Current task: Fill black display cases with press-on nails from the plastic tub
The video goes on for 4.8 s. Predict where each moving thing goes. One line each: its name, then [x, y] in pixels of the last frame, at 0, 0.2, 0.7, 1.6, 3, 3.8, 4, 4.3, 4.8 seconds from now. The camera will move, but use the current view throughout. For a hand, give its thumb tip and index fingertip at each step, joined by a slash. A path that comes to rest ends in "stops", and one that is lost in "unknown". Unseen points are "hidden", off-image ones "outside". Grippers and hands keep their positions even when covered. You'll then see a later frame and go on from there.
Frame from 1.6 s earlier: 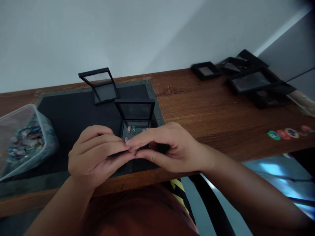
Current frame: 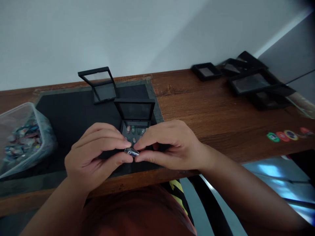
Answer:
small shiny dark press-on nail: [132, 152] [133, 153] [138, 162] [143, 173] [140, 173] [138, 165] [139, 158] stops
left hand: [132, 152]/[130, 148] [133, 152]/[131, 148] [139, 165]/[136, 159] [143, 172]/[138, 170] [139, 173]/[135, 168] [137, 168]/[141, 165] [135, 162]/[138, 161] [136, 161]/[136, 163] [136, 162]/[136, 166]
right hand: [136, 165]/[135, 153] [136, 168]/[135, 150] [140, 181]/[134, 159] [143, 189]/[137, 172] [144, 187]/[136, 171] [141, 179]/[137, 163] [140, 168]/[137, 158] [138, 165]/[136, 157] [140, 170]/[140, 158]

